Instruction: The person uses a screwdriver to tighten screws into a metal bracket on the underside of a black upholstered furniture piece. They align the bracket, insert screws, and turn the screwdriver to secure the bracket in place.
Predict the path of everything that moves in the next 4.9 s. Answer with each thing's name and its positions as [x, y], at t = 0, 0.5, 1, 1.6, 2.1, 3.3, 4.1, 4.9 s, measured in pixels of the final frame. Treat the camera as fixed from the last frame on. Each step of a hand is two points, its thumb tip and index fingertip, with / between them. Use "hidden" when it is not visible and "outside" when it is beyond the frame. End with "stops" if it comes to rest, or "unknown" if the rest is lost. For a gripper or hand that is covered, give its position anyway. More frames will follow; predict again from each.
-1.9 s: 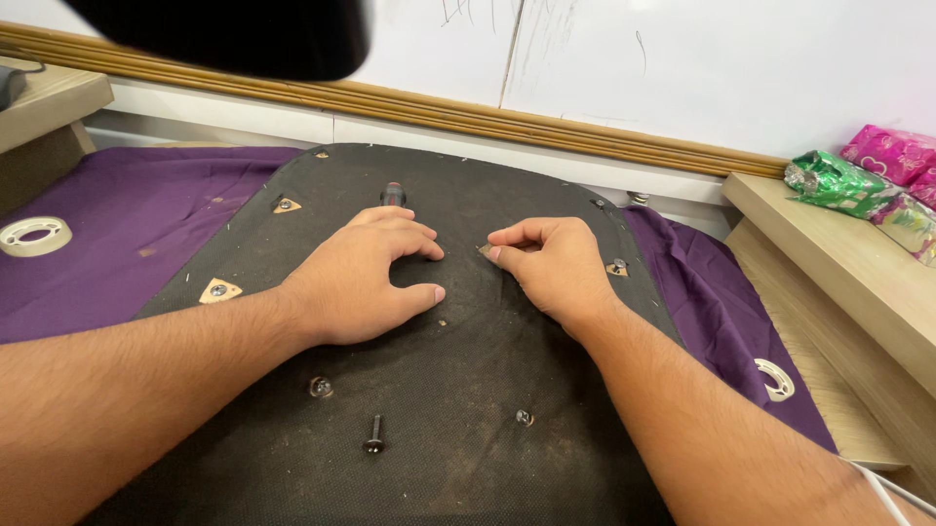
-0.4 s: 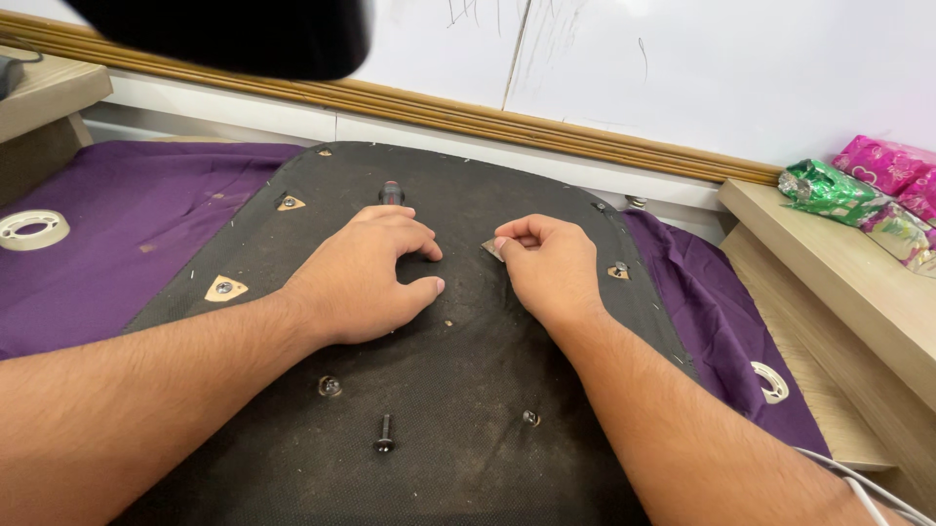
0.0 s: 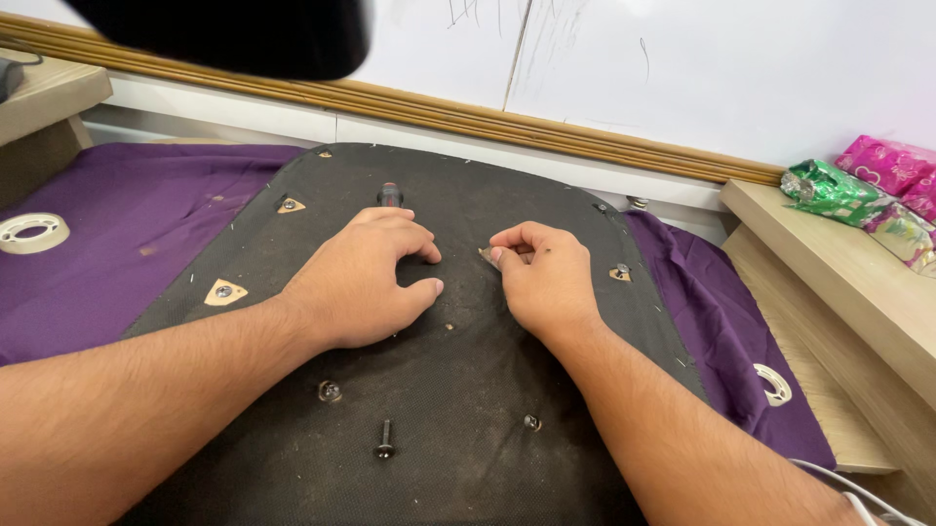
small flat metal blade: [488, 256] [475, 219] [473, 218] [493, 251] [495, 235] [494, 268] stops
red and black screwdriver: [389, 197] [389, 197] [390, 198] [415, 209] [430, 211] [436, 206] [436, 206] [459, 214]
left hand: [432, 289]/[427, 261] [417, 279]/[420, 256] [385, 256]/[408, 258] [420, 293]/[422, 255] [438, 319]/[454, 262] [474, 309]/[467, 257] [473, 310]/[466, 257] [488, 318]/[495, 266]
right hand: [496, 253]/[495, 251] [482, 227]/[484, 212] [478, 222]/[481, 211] [493, 256]/[496, 247] [499, 241]/[505, 237] [499, 260]/[514, 247] [495, 253]/[516, 242] [496, 250]/[515, 243]

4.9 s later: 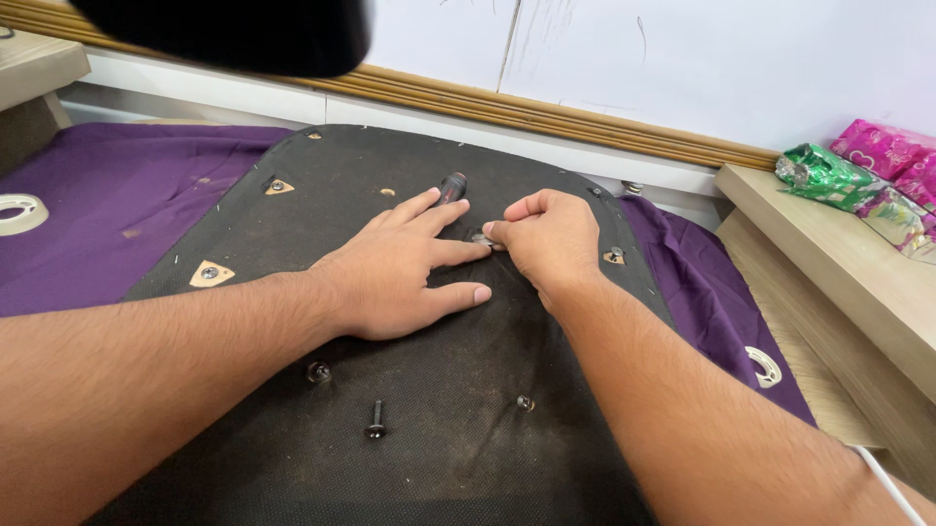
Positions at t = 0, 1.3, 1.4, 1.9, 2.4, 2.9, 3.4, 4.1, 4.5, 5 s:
red and black screwdriver: [450, 190] [469, 169] stops
left hand: [481, 296]/[488, 245] [471, 283]/[460, 236] [467, 274]/[461, 233] [471, 238]/[470, 229] [474, 230]/[469, 236] [471, 224]/[468, 227] [465, 231]/[470, 226] [474, 229]/[470, 233] [473, 229]/[471, 232] [474, 222]/[469, 218]
right hand: [489, 230]/[508, 222] [497, 246]/[500, 230] [504, 242]/[506, 230] [512, 227]/[515, 224] [510, 224]/[514, 225] [508, 222]/[509, 223] [511, 225]/[507, 230] [504, 221]/[502, 228] [508, 224]/[508, 230] [501, 232]/[505, 236]

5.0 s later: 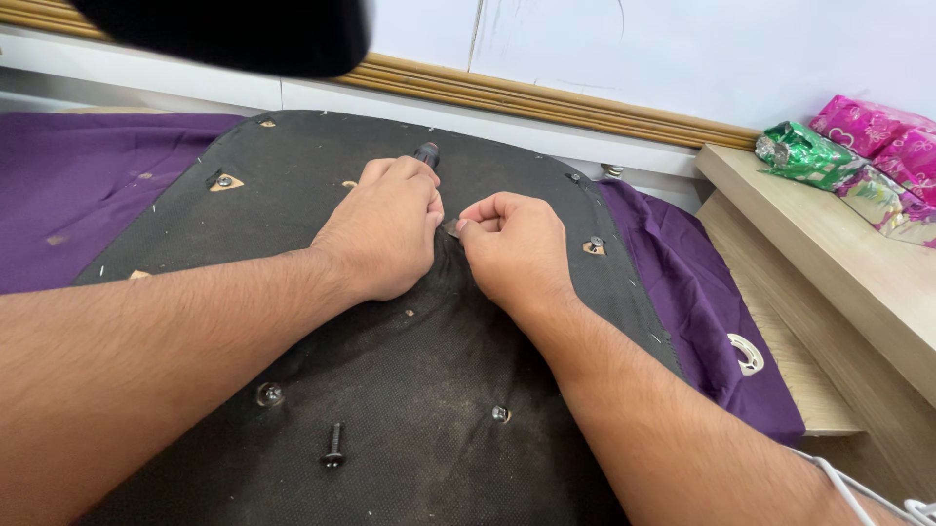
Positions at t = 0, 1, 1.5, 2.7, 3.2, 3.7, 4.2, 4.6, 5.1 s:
small flat metal blade: [452, 229] [460, 219] [458, 220] [460, 223] [458, 224] [466, 214] [461, 217] [459, 214] [450, 223]
left hand: [433, 213]/[430, 209] [435, 217]/[433, 220] [435, 211]/[431, 211] [437, 225]/[439, 226] [431, 223]/[428, 225] [429, 249]/[432, 218] [397, 281]/[402, 223] [378, 284]/[372, 223] [377, 285]/[374, 229]
right hand: [463, 224]/[469, 228] [477, 211]/[476, 214] [469, 208]/[470, 213] [466, 208]/[467, 222] [464, 212]/[465, 223] [482, 207]/[478, 200] [484, 219]/[469, 210] [472, 227]/[467, 213] [459, 216]/[460, 225]

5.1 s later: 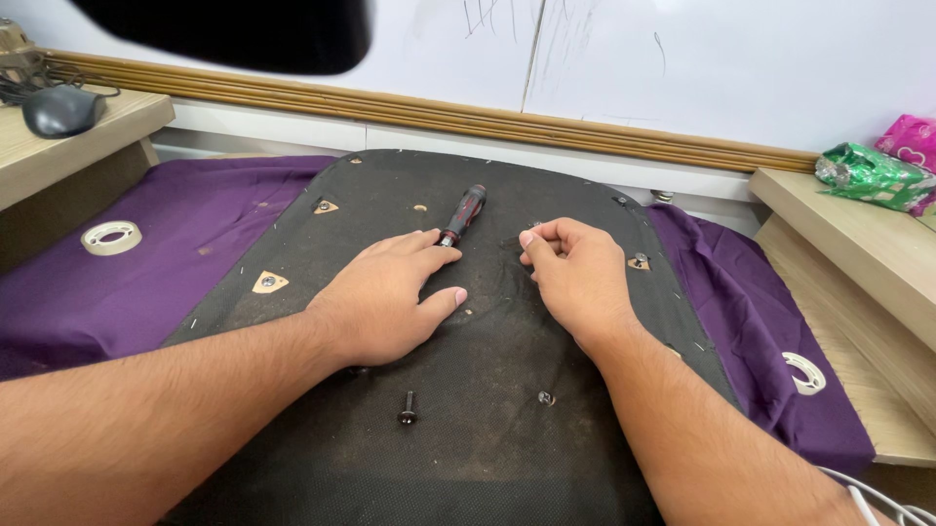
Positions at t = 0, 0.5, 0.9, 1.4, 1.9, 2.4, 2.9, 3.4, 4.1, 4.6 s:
small flat metal blade: [516, 244] [513, 248] [519, 246] [521, 240] [518, 246] [520, 252] [521, 252] [580, 228] [538, 255] [538, 255]
red and black screwdriver: [461, 219] [461, 219] [461, 219] [461, 219] [461, 219] [461, 219] [467, 222] [473, 231] stops
left hand: [456, 295]/[452, 250] [457, 296]/[451, 254] [457, 297]/[451, 255] [458, 297]/[452, 252] [458, 298]/[452, 252] [458, 297]/[451, 254] [440, 284]/[442, 268] [441, 262]/[431, 251] [447, 266]/[445, 254] [450, 259]/[434, 260]
right hand: [524, 237]/[525, 245] [519, 245]/[526, 244] [525, 253]/[527, 240] [525, 250]/[535, 251] [527, 251]/[528, 242] [542, 251]/[529, 244] [540, 258]/[531, 246] [589, 233]/[593, 228] [534, 231]/[558, 229] [540, 227]/[550, 226]

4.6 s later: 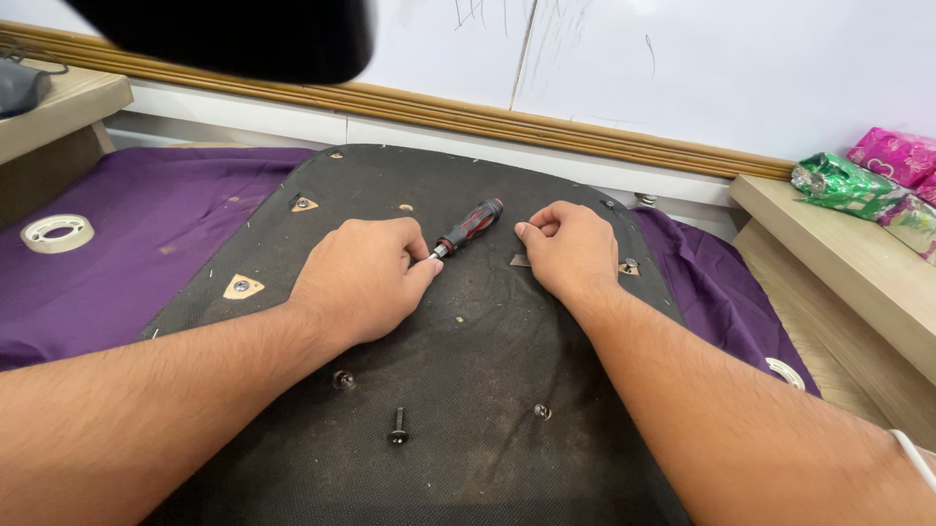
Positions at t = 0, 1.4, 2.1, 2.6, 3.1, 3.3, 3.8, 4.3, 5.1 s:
red and black screwdriver: [462, 232] [597, 145] [575, 135] [557, 118] [608, 148] stops
left hand: [434, 264]/[417, 265] [443, 263]/[419, 225] [438, 269]/[423, 234] [437, 273]/[426, 247] [437, 275]/[424, 253] [436, 274]/[425, 257] [437, 274]/[425, 260] [437, 275]/[425, 264] [439, 274]/[425, 267]
right hand: [525, 233]/[536, 232] [562, 173]/[566, 171] [534, 202]/[532, 206] [531, 201]/[533, 206] [535, 198]/[540, 198] [535, 206]/[539, 216] [538, 198]/[540, 200] [540, 205]/[544, 216] [542, 206]/[545, 200]

